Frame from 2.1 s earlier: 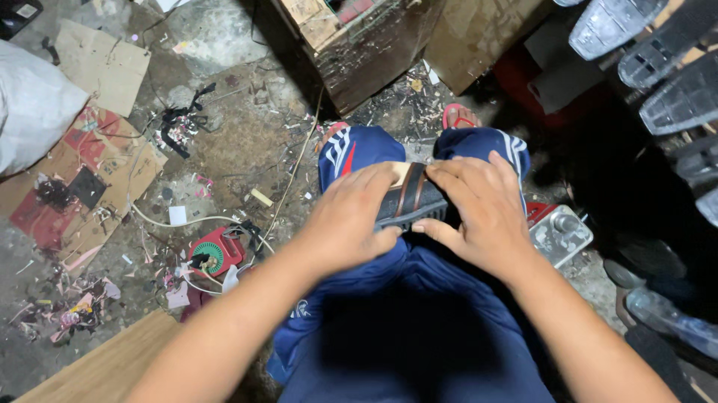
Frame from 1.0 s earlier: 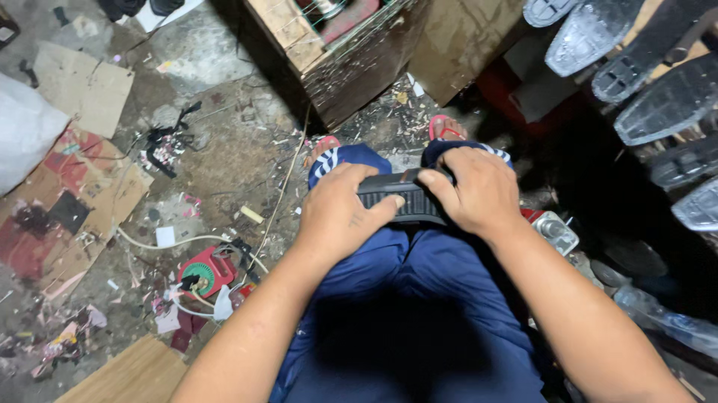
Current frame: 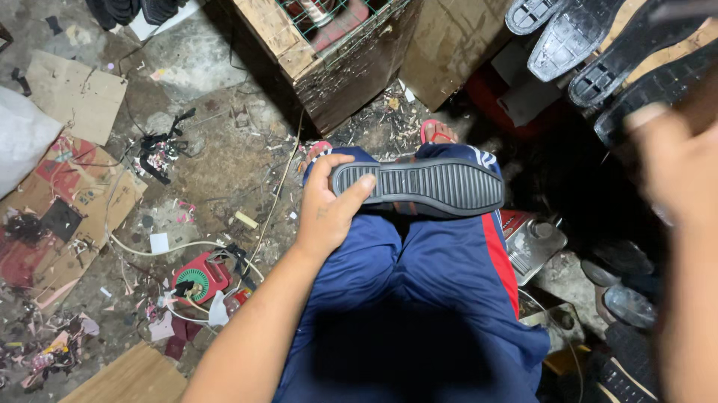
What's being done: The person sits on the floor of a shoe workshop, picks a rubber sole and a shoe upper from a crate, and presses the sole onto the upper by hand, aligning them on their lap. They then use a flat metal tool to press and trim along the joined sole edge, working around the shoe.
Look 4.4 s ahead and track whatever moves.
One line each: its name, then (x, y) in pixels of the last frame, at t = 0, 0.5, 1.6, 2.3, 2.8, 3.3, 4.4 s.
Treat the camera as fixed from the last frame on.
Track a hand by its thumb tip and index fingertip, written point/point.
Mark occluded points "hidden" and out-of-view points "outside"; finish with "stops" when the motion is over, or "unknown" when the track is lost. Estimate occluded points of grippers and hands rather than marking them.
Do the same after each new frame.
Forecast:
black loafer with brown strap on a last: (417, 188) (406, 186) (416, 193) (415, 190) (417, 191) (421, 197) (385, 239)
cobbler's hammer with wooden handle: hidden (425, 178) (497, 190) (543, 194) (677, 218) (630, 260) (465, 199)
left hand: (369, 184)/(354, 164) (364, 178)/(350, 165) (363, 178)/(350, 164) (359, 173)/(345, 162) (362, 179)/(347, 163) (379, 218)/(369, 165) (367, 196)/(365, 176)

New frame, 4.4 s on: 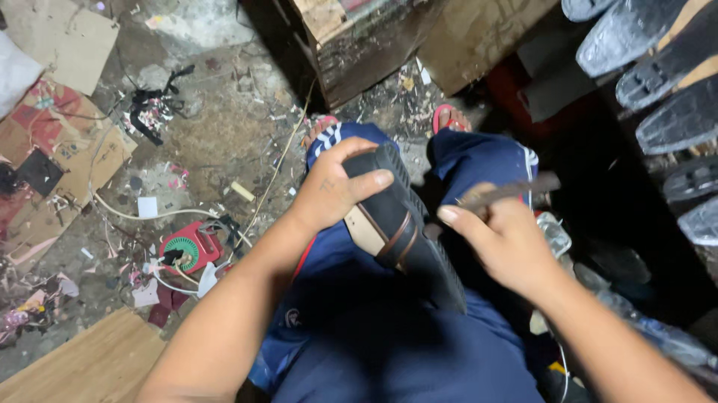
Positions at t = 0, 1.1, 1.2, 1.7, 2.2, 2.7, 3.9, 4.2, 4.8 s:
black loafer with brown strap on a last: (402, 229) (397, 227) (397, 224) (406, 222) (408, 223) (408, 226) (418, 232) (444, 255) (469, 300)
cobbler's hammer with wooden handle: (494, 196) (466, 159) (455, 159) (511, 170) (504, 156) (492, 150) (573, 239) (584, 273) (622, 281)
left hand: (388, 182)/(385, 160) (394, 180)/(385, 157) (404, 177)/(391, 159) (399, 152)/(397, 160) (392, 137)/(386, 165) (394, 138)/(387, 163) (425, 233)/(412, 178) (463, 301)/(435, 215) (482, 348)/(466, 259)
right hand: (447, 212)/(458, 222) (424, 192)/(442, 192) (418, 201)/(442, 193) (459, 185)/(468, 191) (461, 171)/(470, 182) (455, 162)/(467, 178) (502, 243)/(522, 232) (515, 273)/(539, 261) (540, 300)/(565, 290)

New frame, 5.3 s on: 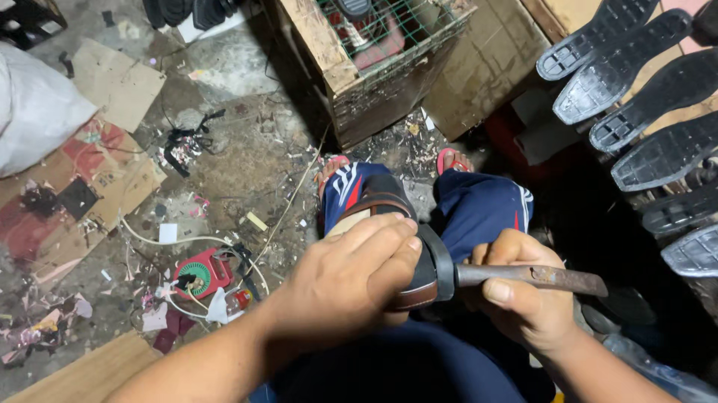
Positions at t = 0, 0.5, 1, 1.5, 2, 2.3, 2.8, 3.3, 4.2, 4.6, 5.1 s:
black loafer with brown strap on a last: (402, 241) (394, 229) (380, 251) (406, 227) (396, 198) (388, 193) (385, 179) (392, 182) (380, 250) (380, 248) (397, 249)
cobbler's hammer with wooden handle: (532, 276) (547, 295) (462, 285) (467, 247) (481, 252) (477, 254) (470, 257) (479, 254) (462, 260) (452, 249) (455, 250)
left hand: (416, 296)/(416, 245) (413, 321)/(420, 267) (325, 247)/(364, 244) (357, 236)/(399, 228) (388, 218)/(369, 175) (387, 221)/(358, 170) (387, 217)/(352, 161) (391, 213)/(358, 161) (343, 163)/(381, 177) (355, 163)/(379, 176) (399, 161)/(406, 196)
right hand: (495, 286)/(500, 281) (484, 307)/(508, 302) (417, 295)/(432, 294) (444, 251)/(441, 256) (447, 248)/(450, 253) (445, 254)/(447, 259) (428, 259)/(436, 267) (433, 244)/(444, 248) (435, 278)/(441, 279) (415, 272)/(428, 270) (427, 278)/(440, 280)

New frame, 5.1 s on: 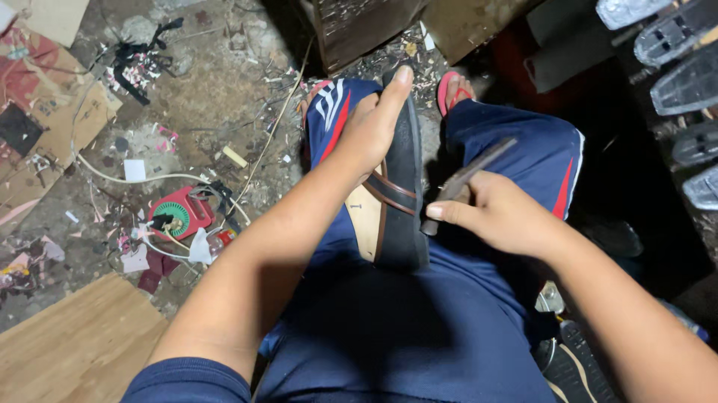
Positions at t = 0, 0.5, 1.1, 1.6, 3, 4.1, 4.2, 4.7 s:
black loafer with brown strap on a last: (395, 179) (392, 180) (389, 180) (394, 179) (391, 179) (396, 174) (396, 175) (406, 163)
cobbler's hammer with wooden handle: (462, 179) (485, 182) (467, 158) (497, 162) (485, 95) (478, 72) (473, 68) (511, 69)
left hand: (402, 71)/(407, 118) (364, 68)/(397, 76) (376, 68)/(394, 105) (374, 69)/(399, 88) (376, 62)/(396, 92) (382, 63)/(400, 89) (382, 67)/(400, 93) (433, 133)/(408, 78)
right hand: (429, 211)/(442, 213) (445, 198)/(451, 205) (434, 173)/(443, 184) (445, 174)/(457, 174) (436, 110)/(452, 118) (436, 79)/(442, 97) (436, 73)/(437, 95) (469, 80)/(474, 89)

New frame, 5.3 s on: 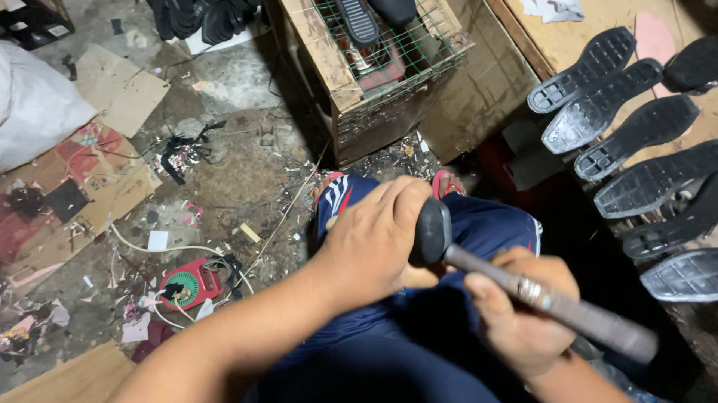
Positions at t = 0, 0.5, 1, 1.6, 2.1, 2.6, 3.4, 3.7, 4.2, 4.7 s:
black loafer with brown strap on a last: (426, 237) (425, 245) (421, 236) (416, 222) (430, 242) (409, 259) (431, 254) (440, 265) (428, 269) (423, 264)
cobbler's hammer with wooden handle: (538, 298) (549, 305) (510, 314) (505, 283) (546, 330) (537, 307) (548, 317) (548, 326) (588, 335) (553, 302)
left hand: (440, 277)/(430, 191) (442, 288)/(421, 206) (439, 279)/(402, 201) (442, 256)/(398, 189) (441, 290)/(419, 204) (423, 302)/(431, 233) (448, 293)/(444, 217) (462, 324)/(469, 229) (472, 337)/(481, 285) (472, 331)/(478, 286)
right hand: (474, 268)/(496, 270) (484, 285)/(510, 278) (449, 276)/(483, 279) (447, 259)/(482, 265) (458, 298)/(502, 304) (475, 308)/(500, 313) (464, 297)/(495, 295) (476, 324)/(513, 308) (534, 333)/(539, 335) (502, 313)/(519, 319)

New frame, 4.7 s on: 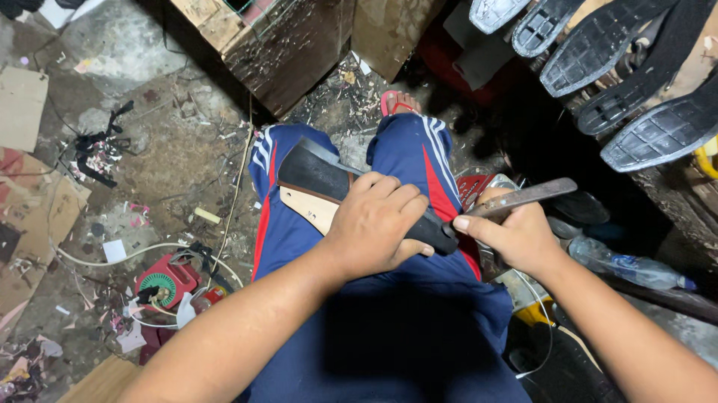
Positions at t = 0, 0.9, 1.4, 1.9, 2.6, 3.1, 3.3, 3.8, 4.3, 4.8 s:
black loafer with brown strap on a last: (359, 201) (355, 207) (377, 215) (373, 208) (373, 212) (369, 234) (373, 239) (372, 230) (363, 227) (364, 227)
cobbler's hammer with wooden handle: (510, 200) (487, 201) (523, 256) (488, 221) (431, 152) (479, 216) (482, 232) (443, 183) (447, 205) (425, 151)
left hand: (427, 257)/(422, 209) (406, 257)/(405, 204) (332, 147)/(318, 152) (333, 138)/(315, 143) (335, 135)/(314, 138) (340, 160)/(322, 163) (344, 168)/(323, 174) (352, 158)/(334, 165) (347, 154)/(340, 157) (338, 160)/(331, 162)
right hand: (460, 227)/(479, 228) (438, 232)/(453, 232) (471, 270)/(488, 272) (435, 238)/(456, 241) (385, 192)/(405, 192) (428, 253)/(451, 255) (427, 262)/(451, 262) (392, 216)/(411, 216) (391, 219)/(415, 217) (388, 201)/(402, 194)

